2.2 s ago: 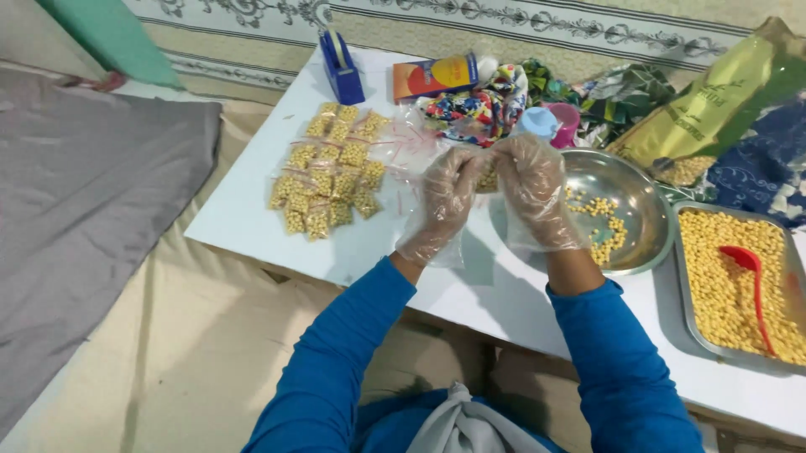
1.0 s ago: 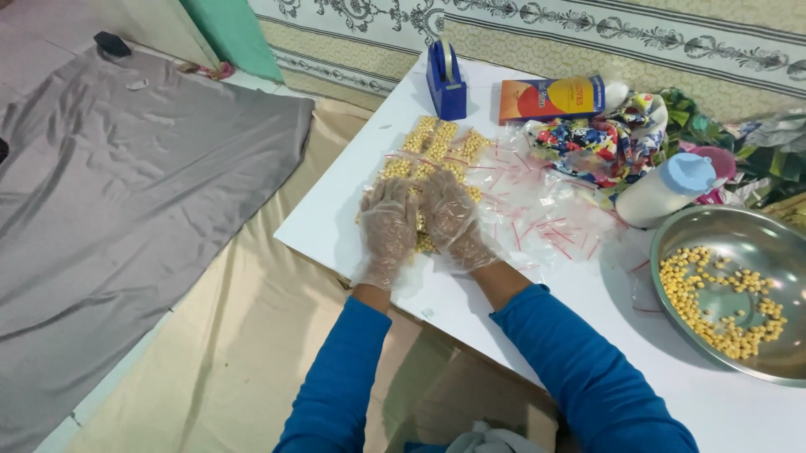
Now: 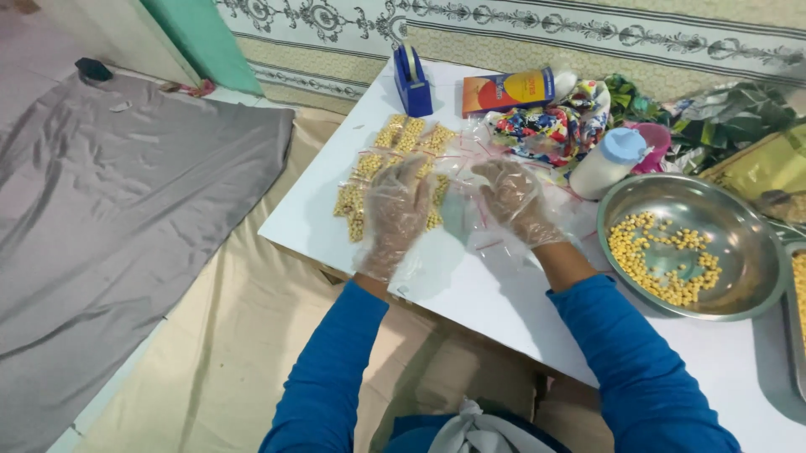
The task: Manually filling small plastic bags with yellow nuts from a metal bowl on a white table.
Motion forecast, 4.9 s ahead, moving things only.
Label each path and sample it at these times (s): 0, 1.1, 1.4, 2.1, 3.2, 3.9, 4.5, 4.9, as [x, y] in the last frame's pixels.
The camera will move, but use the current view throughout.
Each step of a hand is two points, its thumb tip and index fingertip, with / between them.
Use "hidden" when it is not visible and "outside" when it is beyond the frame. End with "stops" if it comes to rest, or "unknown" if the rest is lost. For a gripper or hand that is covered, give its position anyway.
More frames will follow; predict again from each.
small zip bag for yellow nuts: [476, 176] [531, 192] [543, 177] [688, 201] [693, 207] [703, 213] [699, 210] [687, 203]
left hand: [430, 179]/[427, 159] [526, 185]/[520, 184] [542, 192]/[546, 152] [691, 215]/[690, 166] [682, 197]/[683, 196] [693, 233]/[702, 199] [698, 233]/[712, 194] [709, 196]/[691, 174]
right hand: [478, 188]/[473, 169] [532, 192]/[530, 190] [551, 182]/[547, 184] [705, 185]/[691, 191] [720, 206]/[722, 193] [705, 206]/[707, 194] [708, 204]/[728, 184] [717, 197]/[727, 181]

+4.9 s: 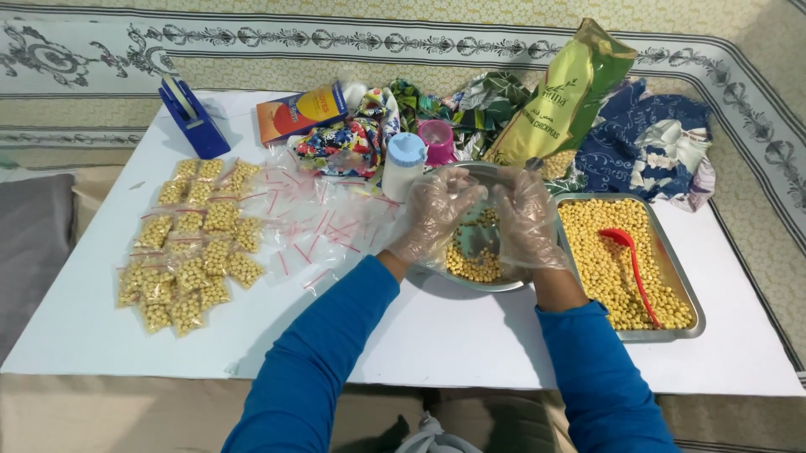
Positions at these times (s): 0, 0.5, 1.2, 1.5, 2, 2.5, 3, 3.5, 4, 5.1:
small zip bag for yellow nuts: [474, 196] [461, 188] [460, 189] [461, 190] [467, 199] [480, 212] [480, 210] [479, 208] [484, 204] [461, 184]
left hand: [486, 187]/[469, 169] [482, 180]/[462, 166] [484, 190]/[465, 163] [479, 193]/[467, 161] [488, 203]/[476, 179] [497, 221]/[486, 207] [502, 216]/[491, 205] [501, 213]/[487, 208] [490, 210]/[495, 177] [490, 182]/[476, 162]
right hand: [492, 186]/[496, 169] [447, 264]/[444, 227] [487, 274]/[482, 226] [478, 288]/[479, 225] [477, 249]/[476, 228] [482, 209]/[481, 197] [480, 199]/[475, 183] [484, 194]/[479, 178] [486, 191]/[483, 184] [453, 238]/[450, 233]

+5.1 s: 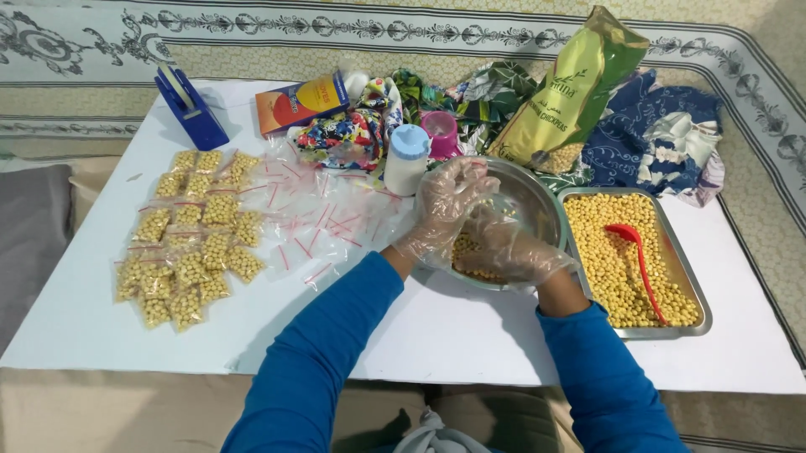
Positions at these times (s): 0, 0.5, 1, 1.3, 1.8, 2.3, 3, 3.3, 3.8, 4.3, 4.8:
small zip bag for yellow nuts: [467, 181] [468, 189] [479, 197] [483, 208] [483, 209] [477, 200] [464, 180] [470, 190] [479, 200] stops
left hand: [498, 180]/[483, 158] [499, 186]/[488, 165] [502, 203]/[493, 183] [495, 206]/[483, 202] [485, 219]/[477, 209] [499, 202]/[481, 196] [480, 166]/[475, 160] [497, 193]/[491, 173] [504, 215]/[494, 192] [502, 217]/[489, 189] [492, 213]/[487, 190]
right hand: [459, 238]/[455, 232] [489, 264]/[484, 259] [502, 206]/[499, 193] [495, 199]/[490, 186] [505, 207]/[485, 188] [512, 192]/[496, 178] [458, 266]/[441, 240] [488, 215]/[497, 208] [482, 197]/[477, 179] [494, 198]/[478, 169] [491, 190]/[494, 169]

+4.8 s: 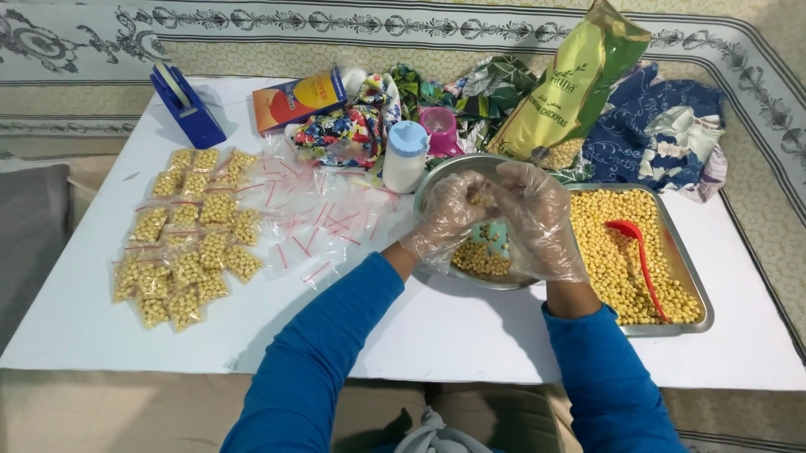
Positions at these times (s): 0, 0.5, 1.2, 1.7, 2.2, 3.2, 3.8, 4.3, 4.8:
small zip bag for yellow nuts: [481, 198] [478, 195] [460, 172] [468, 182] [480, 201] [482, 203] [483, 202] [483, 200] [466, 172]
left hand: [492, 212]/[487, 189] [503, 195]/[497, 173] [493, 176]/[473, 155] [491, 182]/[483, 161] [503, 212]/[495, 186] [497, 216]/[490, 190] [496, 215]/[488, 190] [498, 213]/[488, 187] [488, 169]/[475, 150]
right hand: [490, 190]/[494, 169] [496, 183]/[494, 167] [461, 211]/[461, 202] [479, 225]/[483, 215] [496, 192]/[492, 176] [501, 190]/[494, 165] [506, 188]/[501, 149] [507, 188]/[507, 145] [465, 256]/[464, 218]

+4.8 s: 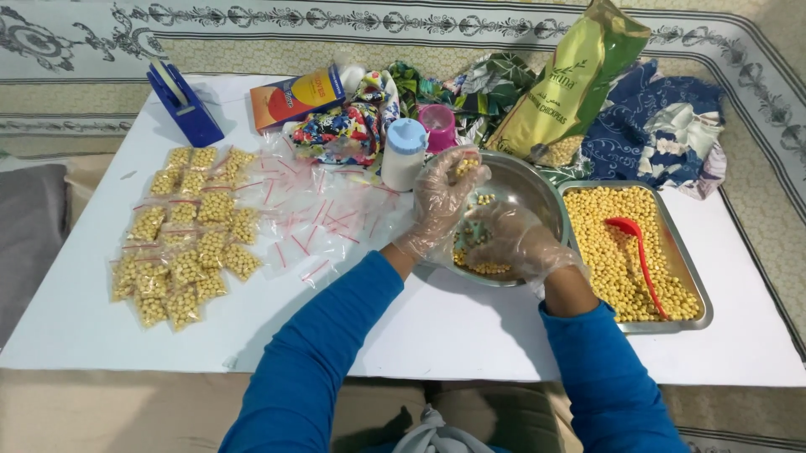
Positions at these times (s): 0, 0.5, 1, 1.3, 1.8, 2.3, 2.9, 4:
small zip bag for yellow nuts: [466, 169] [466, 174] [478, 194] [480, 196] [478, 191] [491, 190] [492, 193] [491, 206]
left hand: [488, 166]/[475, 147] [493, 179]/[479, 155] [501, 202]/[491, 178] [505, 206]/[493, 181] [500, 198]/[485, 180] [500, 181]/[494, 171] [489, 173]/[487, 172] [484, 186]/[489, 185]
right hand: [464, 253]/[464, 215] [467, 235]/[465, 228] [495, 191]/[489, 177] [497, 187]/[490, 169] [497, 183]/[487, 169] [506, 183]/[494, 172] [510, 179]/[505, 165] [496, 182]/[494, 185]

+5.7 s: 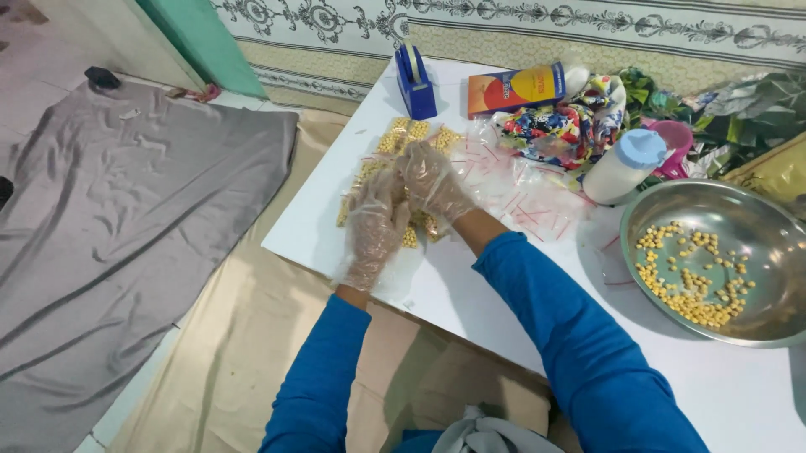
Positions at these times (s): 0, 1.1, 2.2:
empty clear zip bag: hidden [515, 180] [539, 176]
left hand: [407, 202]/[390, 168] [500, 180]/[493, 176] [525, 164]/[527, 148]
right hand: [400, 171]/[409, 168] [528, 175]/[529, 171] [546, 179]/[544, 178]

